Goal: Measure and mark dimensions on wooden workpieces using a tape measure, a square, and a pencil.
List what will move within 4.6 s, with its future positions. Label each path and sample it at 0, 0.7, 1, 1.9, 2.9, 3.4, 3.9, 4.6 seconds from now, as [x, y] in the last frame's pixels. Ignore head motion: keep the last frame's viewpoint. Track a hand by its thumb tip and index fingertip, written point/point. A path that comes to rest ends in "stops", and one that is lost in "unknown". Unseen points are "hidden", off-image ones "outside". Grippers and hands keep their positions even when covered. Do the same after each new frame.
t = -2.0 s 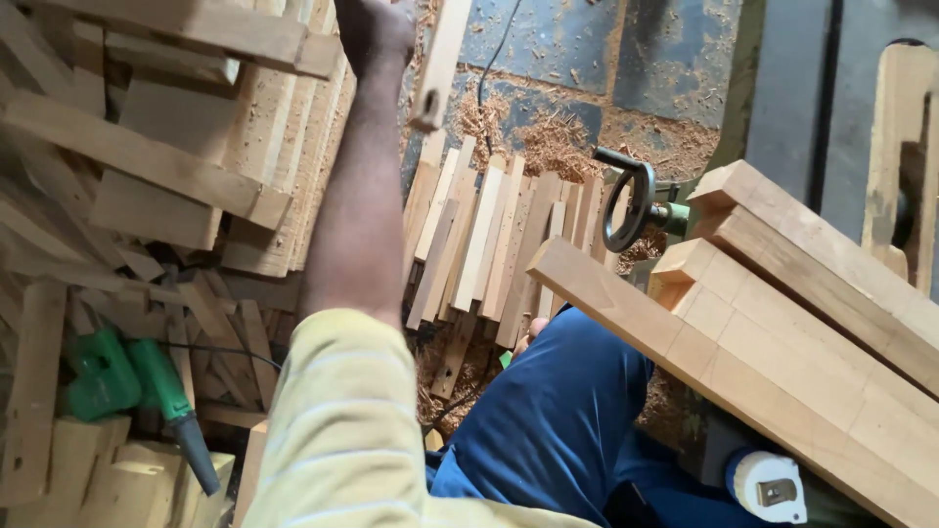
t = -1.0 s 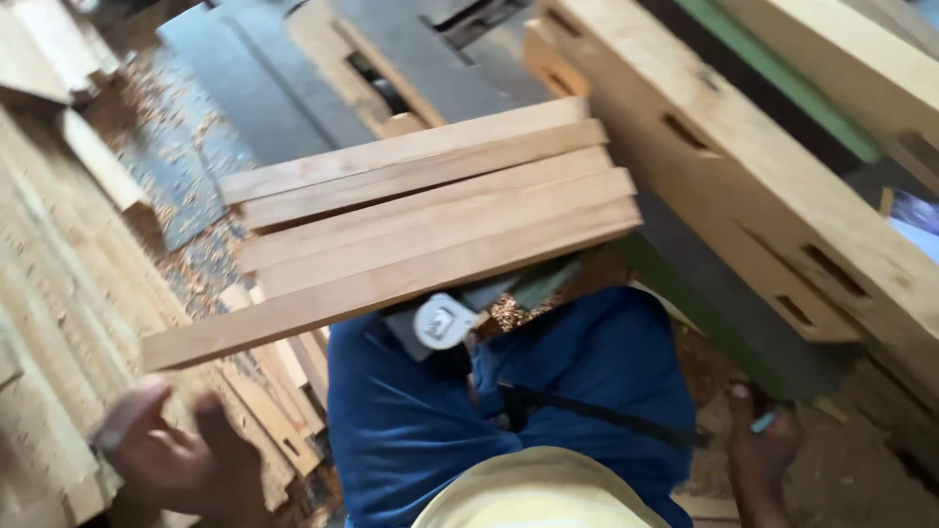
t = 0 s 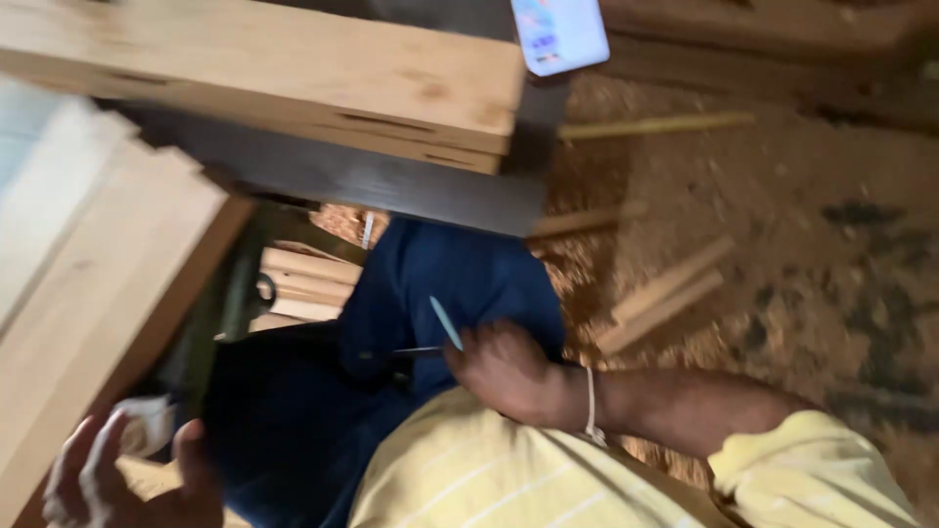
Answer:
white and blue tape measure: [142, 427] outside outside outside stops
steel try square: [418, 352] [419, 326] [412, 320] [410, 341] hidden hidden [15, 388] outside
light blue pen: [446, 324] [467, 291] [479, 294] [449, 312] hidden hidden [145, 322] outside
wooden batten with one dark end: [37, 183] [37, 183] [37, 183] [1, 299] outside outside stops
right hand: [468, 359]/[462, 343] [478, 328]/[465, 307] [475, 316]/[456, 295] [446, 345]/[450, 332] unknown

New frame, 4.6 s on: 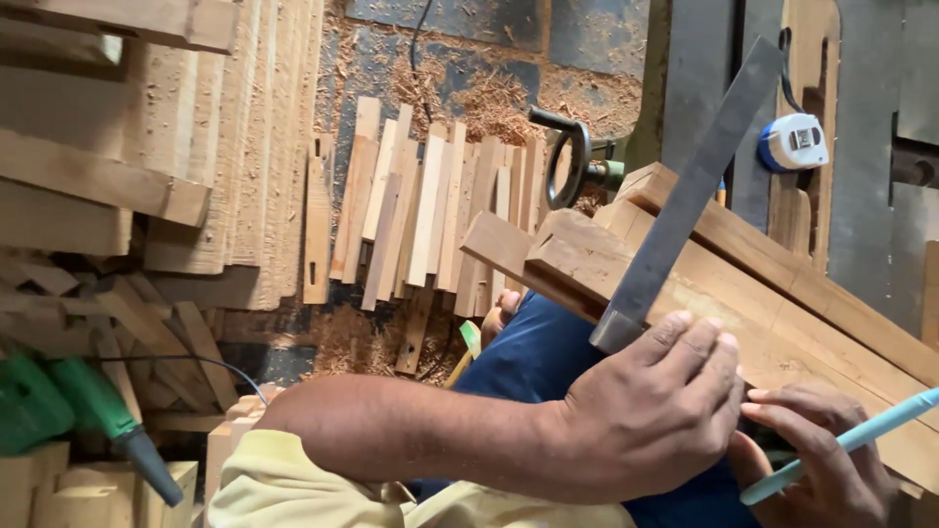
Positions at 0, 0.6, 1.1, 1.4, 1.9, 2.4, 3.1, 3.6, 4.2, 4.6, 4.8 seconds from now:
steel try square: [668, 235] [661, 223] [686, 223] [678, 217] [679, 215] [673, 213] [673, 211] [665, 209] [643, 218] [627, 211] [624, 208]
light blue pen: [844, 444] [794, 369] [748, 300] [716, 253] [723, 246] [722, 246] [722, 243] [718, 240] [747, 216] [787, 233] [797, 238]
left hand: [729, 411]/[739, 360] [720, 378]/[714, 355] [732, 376]/[724, 370] [722, 374]/[712, 370] [722, 374]/[713, 370] [717, 376]/[710, 370] [714, 380]/[703, 373] [705, 378]/[695, 371] [691, 384]/[690, 370] [675, 379]/[677, 368] [667, 375]/[668, 363]

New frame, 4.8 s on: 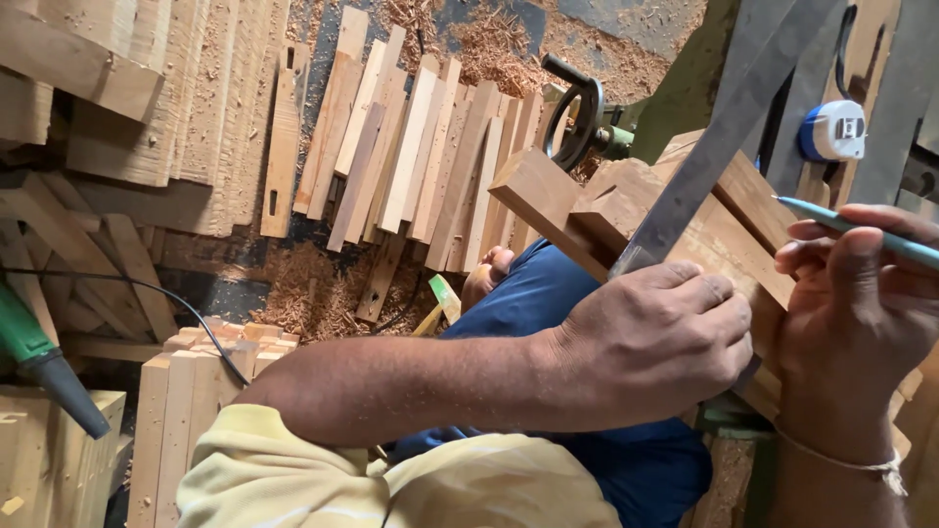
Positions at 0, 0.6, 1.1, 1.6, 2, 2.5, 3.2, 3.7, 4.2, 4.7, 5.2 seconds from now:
steel try square: [697, 176] [696, 180] [709, 175] [678, 180] [802, 183] outside [851, 317] [929, 438] [925, 439] [924, 436] [918, 432]
light blue pen: [866, 235] [850, 229] [797, 220] [920, 354] [802, 391] outside outside [841, 517] outside outside outside
wooden batten with one dark end: [741, 282] [741, 282] [741, 282] [741, 282] [798, 348] [860, 396] [819, 359] [811, 346] [804, 333] [784, 317] [784, 317]
left hand: [712, 354]/[714, 343] [709, 372]/[715, 356] [694, 365]/[696, 359] [701, 366]/[716, 349] [735, 387]/[768, 300] outside/[880, 425] [692, 419]/[736, 356] [794, 472]/[858, 446] [802, 466]/[861, 442] [804, 466]/[864, 438] [799, 464]/[858, 435]
right hand: [856, 245]/[846, 240] [857, 246]/[833, 236] [709, 241]/[700, 218] [827, 303]/[834, 281] [722, 385]/[828, 351] [850, 478]/outside [838, 495]/[874, 504] [832, 483]/[877, 493] [870, 499]/[891, 493] outside outside

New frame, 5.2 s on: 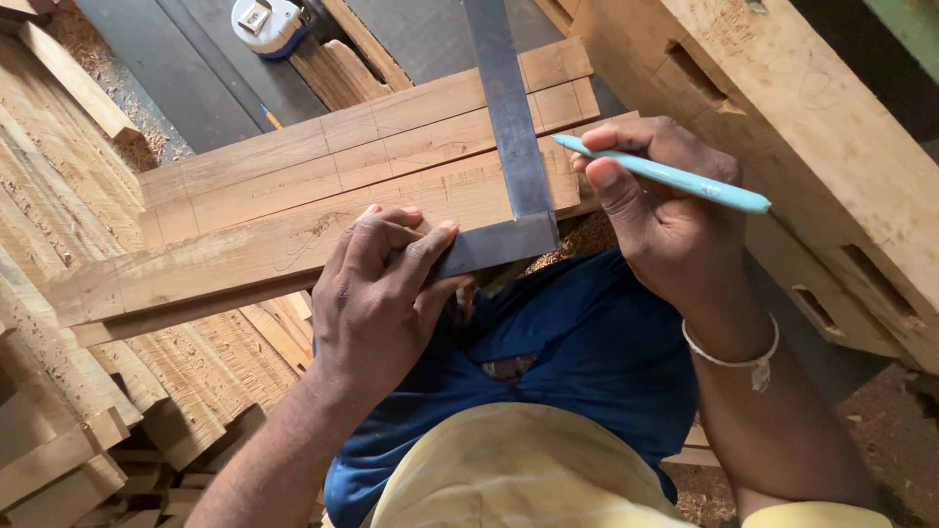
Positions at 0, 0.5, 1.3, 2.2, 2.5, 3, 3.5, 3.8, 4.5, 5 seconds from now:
steel try square: [514, 135] [513, 136] [503, 131] [458, 151] [459, 156] [467, 170] stops
light blue pen: [663, 173] [607, 211] [644, 147] [652, 160] [652, 172] [645, 176] [637, 188] [568, 199] [643, 109] [691, 246]
left hand: [469, 284]/[447, 226] [468, 284]/[448, 225] [461, 292]/[440, 235] [418, 302]/[395, 247] [423, 308]/[393, 252] [427, 300]/[399, 247] stops
right hand: [586, 166]/[593, 153] [549, 196]/[562, 172] [556, 173]/[570, 173] [560, 175]/[569, 170] [558, 184]/[572, 187] [554, 183]/[573, 180] [540, 191]/[555, 182] [499, 195]/[503, 176] [562, 138]/[555, 145] [615, 239]/[610, 218]

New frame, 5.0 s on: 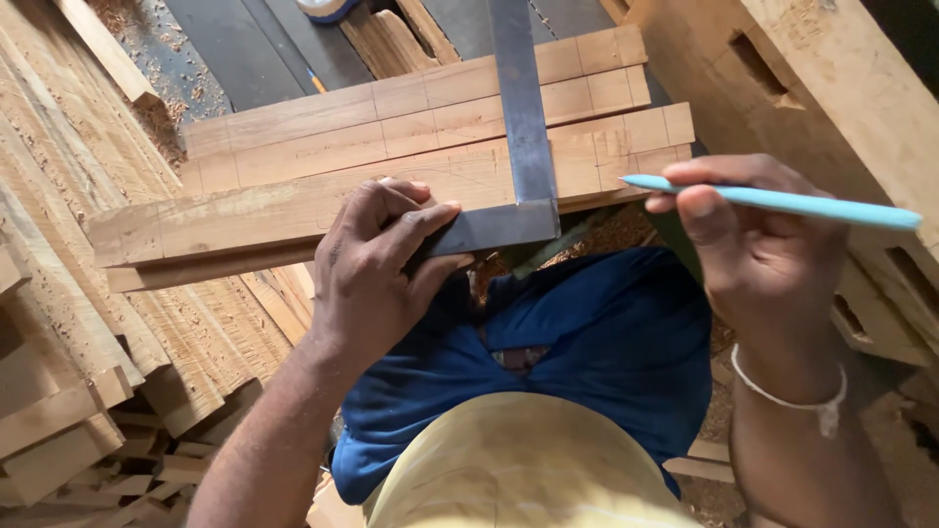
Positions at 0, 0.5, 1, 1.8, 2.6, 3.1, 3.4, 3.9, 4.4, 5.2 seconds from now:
steel try square: [525, 120] [522, 121] [522, 123] [526, 117] [735, 248] [769, 269] [778, 275] [795, 282] [798, 328] [397, 195]
light blue pen: [770, 201] [692, 161] [630, 173] [634, 189] [655, 363] [788, 306] [854, 278] outside [897, 277] [510, 371]
wooden batten with one dark end: [359, 198] [359, 198] [359, 198] [359, 198] [359, 198] [481, 196] [156, 129] [369, 168] [374, 183] [380, 213]
left hand: [470, 261]/[451, 204] [467, 263]/[448, 206] [467, 264]/[448, 208] [467, 266]/[450, 210] [573, 435]/[568, 370] [437, 272]/[386, 182] [35, 349]/[32, 184] [325, 265]/[331, 292] [350, 231]/[311, 191] [491, 401]/[469, 344]
right hand: [691, 190]/[680, 174] [619, 163]/[613, 150] [567, 162]/[573, 143] [585, 182]/[588, 161] [652, 409]/[640, 341] unknown

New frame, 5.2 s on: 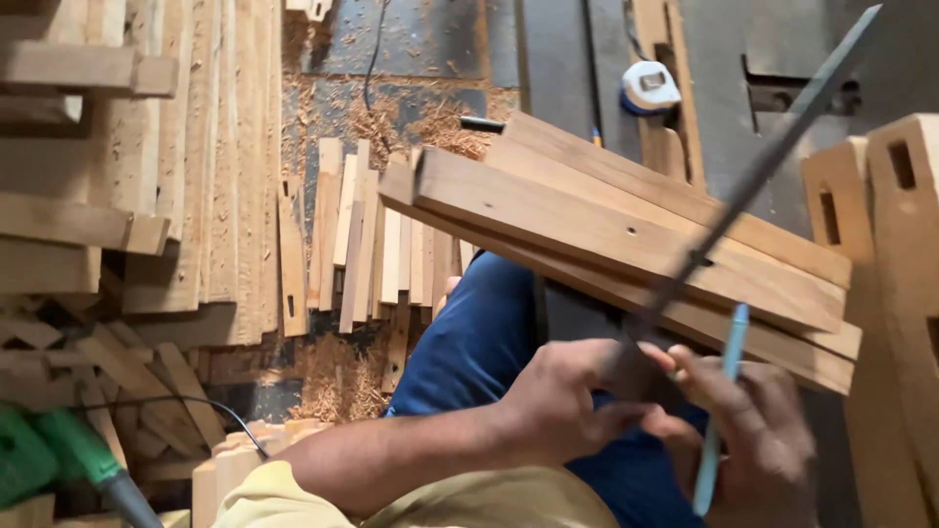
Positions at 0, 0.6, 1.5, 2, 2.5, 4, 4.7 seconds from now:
steel try square: [712, 238] [541, 185] [531, 174] [529, 180] [541, 171] [552, 139] [549, 170]
light blue pen: [720, 411] [699, 302] [724, 282] [722, 281] [622, 184] [553, 157] [626, 152]
left hand: [651, 424]/[662, 371] [615, 378]/[626, 333] [607, 288]/[600, 270] [612, 285]/[603, 264] [623, 278]/[619, 256] [629, 268]/[619, 271] [628, 289]/[626, 277]
right hand: [645, 419]/[677, 360] [651, 327]/[665, 279] [665, 312]/[694, 286] [673, 305]/[693, 283] [635, 170]/[616, 171] [537, 152]/[544, 159] [666, 157]/[670, 162]

